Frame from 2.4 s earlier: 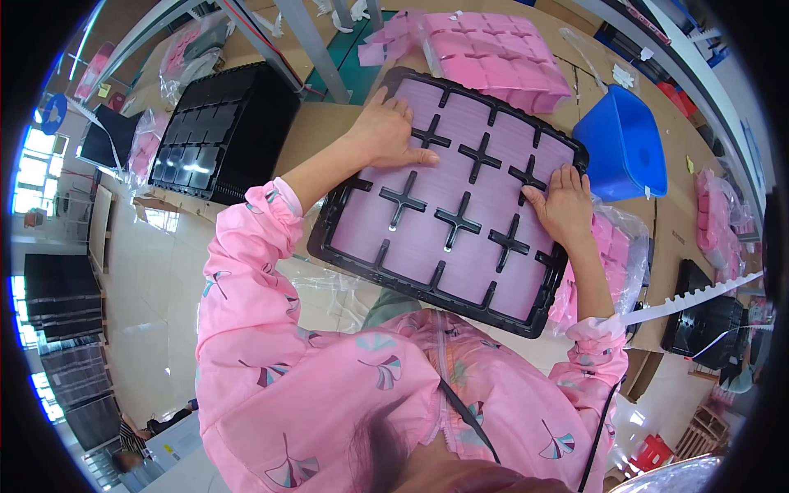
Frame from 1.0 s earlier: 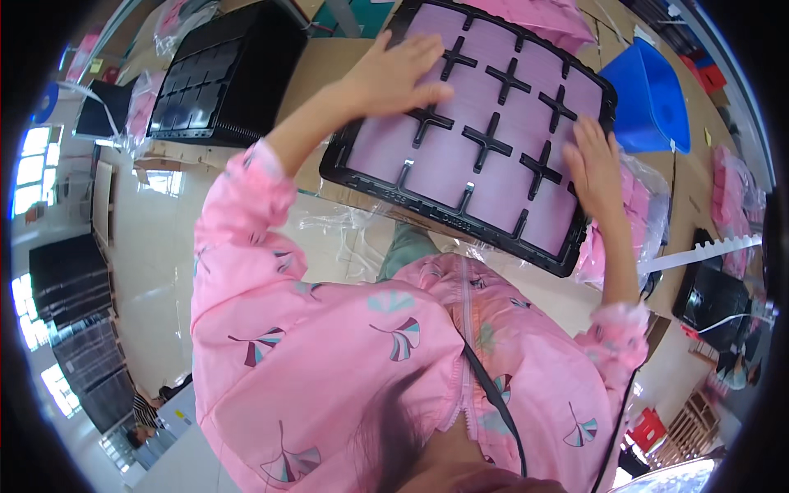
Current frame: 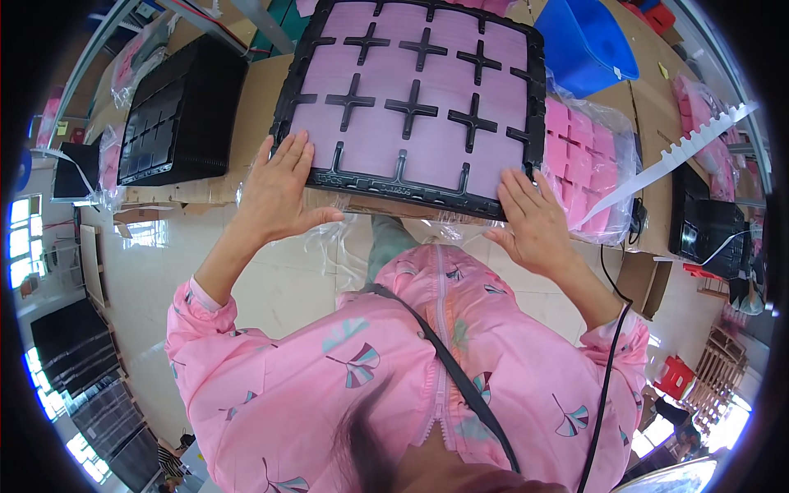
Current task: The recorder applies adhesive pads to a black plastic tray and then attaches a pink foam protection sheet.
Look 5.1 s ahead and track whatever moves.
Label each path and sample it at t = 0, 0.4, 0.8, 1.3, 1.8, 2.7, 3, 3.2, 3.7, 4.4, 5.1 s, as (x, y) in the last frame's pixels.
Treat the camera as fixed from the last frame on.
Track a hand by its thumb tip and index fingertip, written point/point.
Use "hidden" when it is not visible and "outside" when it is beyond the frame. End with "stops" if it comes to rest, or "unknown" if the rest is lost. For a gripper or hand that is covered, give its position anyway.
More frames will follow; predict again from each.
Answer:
black plastic tray: hidden hidden hidden hidden hidden hidden hidden hidden hidden (118, 127) (155, 122)
left hand: (337, 212)/(306, 143) (325, 215)/(316, 148) (321, 207)/(311, 144) (322, 204)/(303, 147) (343, 187)/(315, 133) (331, 195)/(317, 150) (312, 194)/(301, 152) (319, 196)/(306, 153) (394, 195)/(395, 160) (104, 172)/(108, 165) (144, 155)/(150, 157)
right hand: (486, 231)/(501, 184) (495, 218)/(493, 188) (498, 215)/(494, 188) (504, 216)/(503, 189) (487, 204)/(490, 181) (491, 205)/(493, 186) (524, 206)/(526, 188) (541, 213)/(553, 192) (509, 216)/(517, 198) (484, 151)/(492, 109) (435, 160)/(438, 136)

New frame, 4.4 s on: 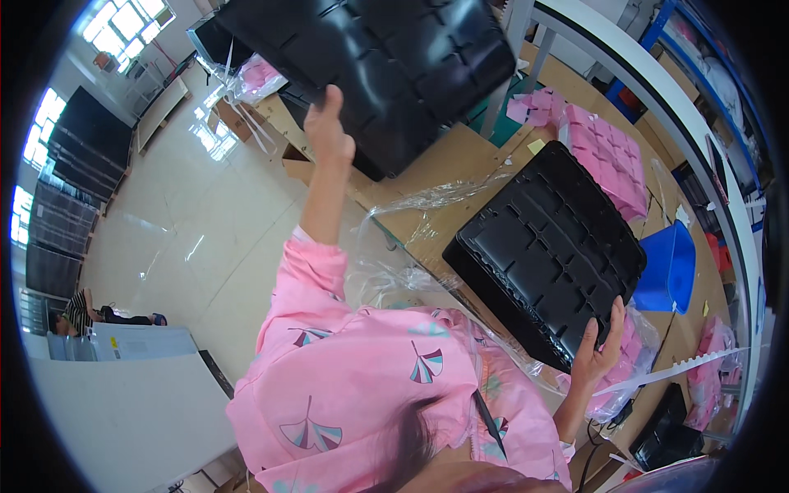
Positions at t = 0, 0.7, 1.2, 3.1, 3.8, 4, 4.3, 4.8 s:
black plastic tray: (370, 68) (350, 83) (355, 77) stops
white adhesive pad backing strip: (676, 369) (676, 369) (676, 369) (677, 324) (640, 313) (642, 317) (649, 317) (648, 313)
left hand: (332, 84)/(334, 82) (321, 97)/(322, 103) (377, 114)/(365, 99) (661, 345)/(676, 328) (652, 322)/(647, 314) (646, 330)/(643, 323) (652, 329)/(649, 327) (654, 316)/(650, 317)
right hand: (596, 322)/(616, 304) (562, 308)/(571, 295) (556, 309)/(562, 298) (616, 350)/(617, 348) (612, 361)/(630, 351) (635, 351)/(653, 346) (641, 333)/(656, 332) (645, 329)/(654, 333)

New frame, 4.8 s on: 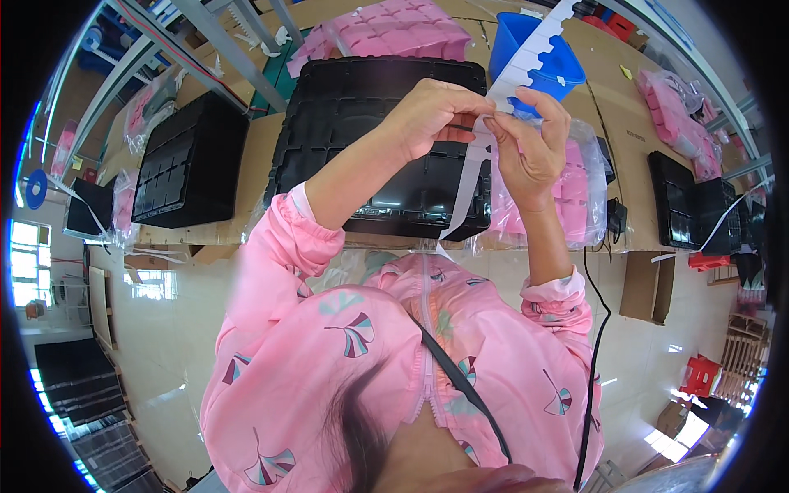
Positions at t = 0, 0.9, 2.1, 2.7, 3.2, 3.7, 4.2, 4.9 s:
white adhesive pad backing strip: (493, 105) (456, 131) (488, 110) (479, 102) (440, 69) (405, 57) (398, 54) (412, 59)
small white adhesive pad: (485, 122) (456, 199) stops
small white adhesive pad: hidden hidden (480, 130) (471, 120) (487, 82) (471, 85) (467, 83) hidden
left hand: (486, 100)/(490, 106) (467, 106)/(470, 116) (488, 110)/(486, 110) (480, 103)/(478, 103) (443, 61)/(445, 65) (401, 58)/(403, 61) (394, 58)/(395, 62) (410, 61)/(410, 65)
right hand: (492, 121)/(500, 115) (457, 191)/(466, 187) (472, 138)/(488, 120) (467, 124)/(481, 118) (495, 77)/(497, 77) (470, 82)/(470, 82) (467, 76)/(467, 76) (473, 66)/(471, 63)

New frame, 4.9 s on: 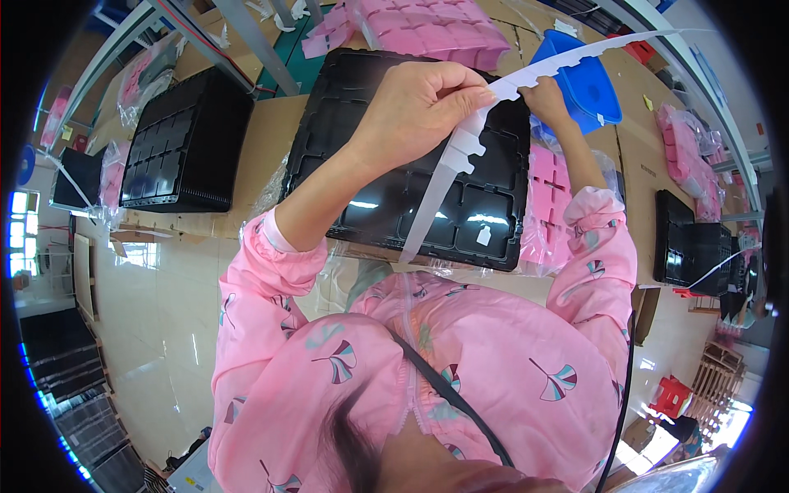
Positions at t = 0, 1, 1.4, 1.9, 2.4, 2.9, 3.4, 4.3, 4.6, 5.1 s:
white adhesive pad backing strip: (491, 95) (483, 93) (485, 95) (479, 92) (479, 94) (483, 94) (498, 102) (520, 124) (523, 118) (537, 115)
small white adhesive pad: hidden hidden hidden hidden hidden hidden hidden (515, 172) (517, 174) (448, 54)
left hand: (491, 99)/(484, 99) (480, 98)/(476, 100) (483, 101)/(478, 102) (479, 97)/(474, 96) (477, 96)/(475, 97) (477, 99)/(475, 99) (497, 108)/(490, 107) (523, 117)/(512, 112) (526, 115)/(513, 113) (531, 147)/(524, 148)
right hand: (518, 87)/(516, 82) (506, 89)/(509, 89) (506, 89)/(507, 88) (521, 90)/(522, 89) (515, 97)/(514, 96) (512, 101)/(514, 97) (503, 107)/(526, 91) (504, 159)/(521, 153) (509, 159)/(519, 162) (477, 47)/(468, 46)

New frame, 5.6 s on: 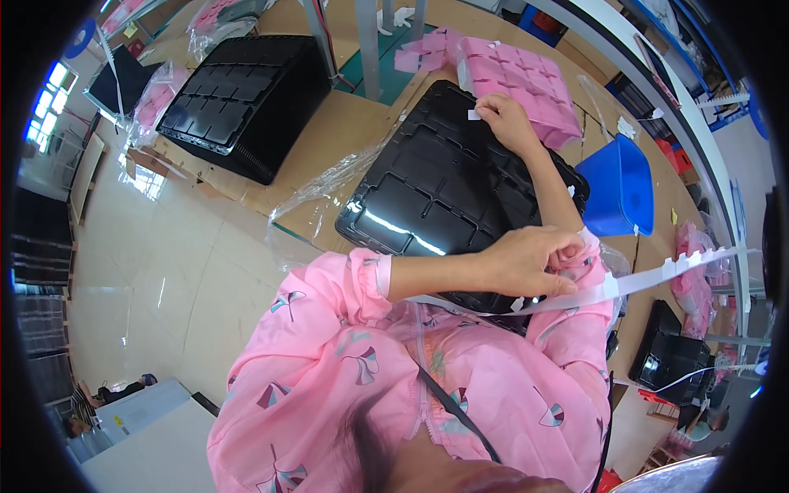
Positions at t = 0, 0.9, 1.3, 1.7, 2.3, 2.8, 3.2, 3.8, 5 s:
white adhesive pad backing strip: (579, 296) (522, 227) (544, 256) (641, 370) (643, 407) (645, 406) (642, 394) (638, 389) (553, 336)
small white adhesive pad: (473, 115) (447, 105) stops
small white adhesive pad: hidden hidden hidden hidden hidden hidden (587, 317) (588, 315) (400, 205)
left hand: (568, 290)/(577, 252) (544, 243)/(552, 221) (555, 255)/(562, 235) (593, 357)/(611, 316) (600, 321)/(608, 322) (602, 306)/(601, 291) (606, 312)/(599, 305) (606, 314)/(599, 305) (380, 232)/(350, 187)
right hand: (480, 111)/(479, 109) (450, 103)/(452, 101) (467, 101)/(473, 84) (495, 146)/(497, 131) (619, 311)/(619, 283) (595, 324)/(597, 315) (588, 326)/(605, 324) (585, 317)/(595, 324) (401, 199)/(405, 197)

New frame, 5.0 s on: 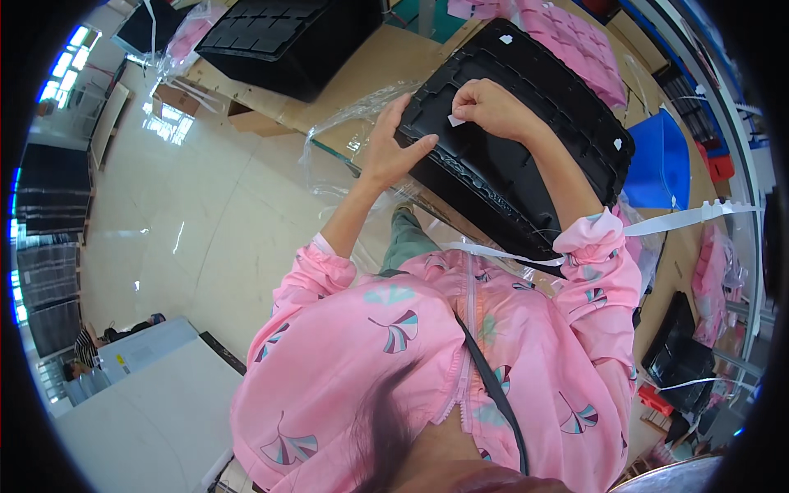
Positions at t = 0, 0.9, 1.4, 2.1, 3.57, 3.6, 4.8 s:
small white adhesive pad: (456, 120) (440, 132) (440, 134) (437, 130) (435, 134) (434, 134) (521, 189)
left hand: (434, 142)/(407, 96) (444, 160)/(409, 96) unknown
right hand: (458, 113)/(461, 113) (442, 126)/(445, 125) (440, 129)/(444, 126) (547, 162)/(546, 152) (568, 214)/(568, 207) (568, 214)/(568, 207) (568, 236)/(570, 238)

